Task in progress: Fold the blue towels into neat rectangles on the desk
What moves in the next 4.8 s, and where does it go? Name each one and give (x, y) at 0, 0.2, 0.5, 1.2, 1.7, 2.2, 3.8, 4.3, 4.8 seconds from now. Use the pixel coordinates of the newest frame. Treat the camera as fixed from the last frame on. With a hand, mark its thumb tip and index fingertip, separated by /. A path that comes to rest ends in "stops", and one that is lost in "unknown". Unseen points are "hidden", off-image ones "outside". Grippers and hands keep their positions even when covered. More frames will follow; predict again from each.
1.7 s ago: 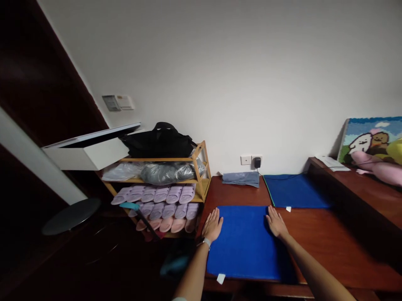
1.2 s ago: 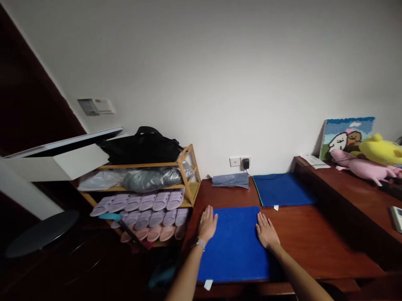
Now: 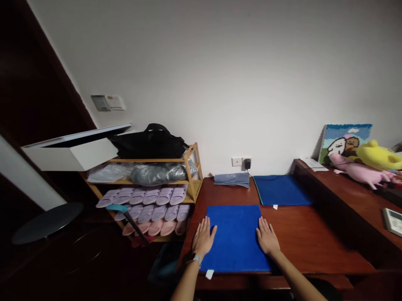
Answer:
stack of blue and green towels: (282, 190) (282, 190) (282, 190) (282, 190) (282, 190) (282, 190) (282, 190) (283, 188) (288, 197)
left hand: (216, 227)/(209, 218) (220, 222)/(213, 214) (259, 228)/(256, 218) unknown
right hand: (257, 229)/(260, 219) (257, 229)/(260, 219) (258, 231)/(258, 220) (258, 231)/(260, 220) (258, 242)/(261, 229) (258, 243)/(261, 230) (250, 253)/(252, 239) (273, 206)/(274, 197) (270, 220)/(273, 210)

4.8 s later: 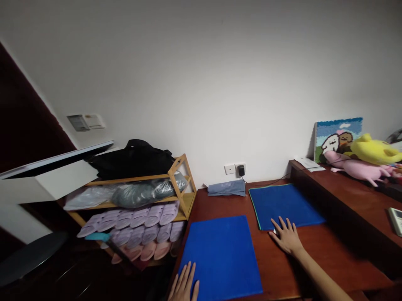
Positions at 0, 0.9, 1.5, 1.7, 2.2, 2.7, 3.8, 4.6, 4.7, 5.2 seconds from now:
royal blue towel: (220, 255) (220, 255) (220, 255) (206, 294) outside (297, 213) (306, 249) (295, 229) (292, 221) (280, 196)
stack of blue and green towels: (286, 206) (307, 269) outside outside outside outside outside (259, 228) (257, 221) (254, 196)
right hand: (270, 232)/(273, 219) (268, 298)/(260, 275) outside/(248, 299) outside/(249, 300) (330, 290)/(319, 274) (349, 182)/(340, 178) unknown

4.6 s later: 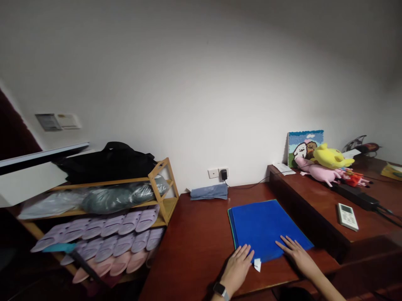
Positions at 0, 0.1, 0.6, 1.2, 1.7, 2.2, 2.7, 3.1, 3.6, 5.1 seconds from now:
royal blue towel: (267, 228) (265, 222) (258, 200) stops
stack of blue and green towels: (232, 227) (232, 221) (234, 200) (236, 202) stops
gray-blue towel: (209, 192) (209, 192) (209, 192) (209, 192) (205, 193) (202, 224) (206, 254) (207, 268) (206, 274) (223, 282)
left hand: (250, 262)/(256, 250) (248, 251)/(254, 240) (243, 217)/(248, 210) (230, 230)/(232, 220) (183, 243)/(186, 232) (181, 240)/(185, 234) (212, 279)/(215, 268) (223, 296)/(227, 289) (223, 297)/(223, 300) (141, 236)/(143, 234)
right hand: (291, 253)/(275, 242) (286, 243)/(273, 234) (270, 214)/(265, 208) (266, 215)/(262, 208) (219, 203)/(218, 196) (206, 256)/(201, 245) (225, 281)/(225, 277) (228, 292)/(232, 280) (232, 300)/(234, 292) (295, 214)/(291, 213)

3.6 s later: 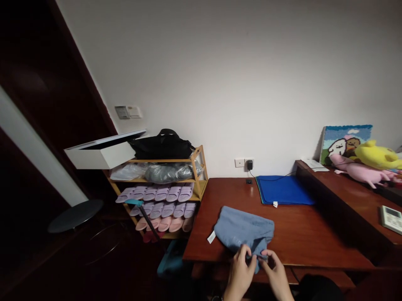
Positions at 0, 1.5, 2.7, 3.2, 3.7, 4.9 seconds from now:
gray-blue towel: (245, 232) (258, 242) (253, 234) stops
left hand: (254, 254)/(254, 257) (187, 201)/(188, 200) (214, 210)/(214, 203) (210, 210)/(209, 203) (208, 211)/(208, 205) (215, 214)/(213, 207)
right hand: (261, 258)/(262, 255) (326, 205)/(321, 204) (288, 215)/(287, 208) stops

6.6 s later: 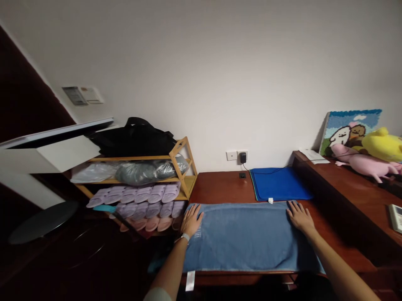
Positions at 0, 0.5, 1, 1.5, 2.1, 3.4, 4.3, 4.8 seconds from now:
gray-blue towel: (250, 237) (250, 237) (250, 237) (250, 237) (250, 237) (251, 237) (207, 249) (208, 243)
left hand: (202, 213)/(200, 206) (203, 242)/(203, 227) (202, 241)/(203, 227) (196, 248)/(197, 233) (194, 249)/(196, 234) (333, 264)/(338, 267) (166, 274)/(170, 276) unknown
right hand: (288, 211)/(289, 202) (246, 232)/(246, 220) (296, 232)/(294, 221) (307, 249)/(304, 234) (320, 250)/(315, 235) (297, 204)/(298, 206) (193, 196)/(193, 196) (192, 209)/(190, 209)

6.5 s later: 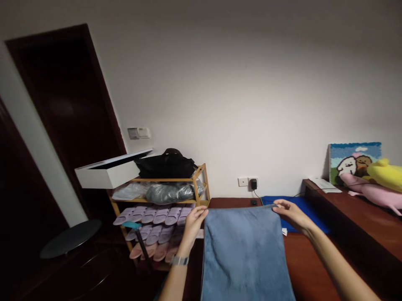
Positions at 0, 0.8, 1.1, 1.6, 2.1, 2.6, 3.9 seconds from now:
gray-blue towel: (245, 253) (240, 257) (245, 268) (246, 267) (245, 263) stops
left hand: (208, 208)/(207, 207) (231, 285)/(227, 266) (243, 275)/(243, 266) (236, 284)/(230, 265) (235, 260)/(233, 250) (238, 236)/(237, 226) (226, 232)/(223, 225)
right hand: (273, 207)/(273, 203) (275, 267)/(269, 254) (271, 256)/(273, 244) (263, 241)/(260, 231) (262, 238)/(264, 228) (260, 239)/(264, 229) unknown

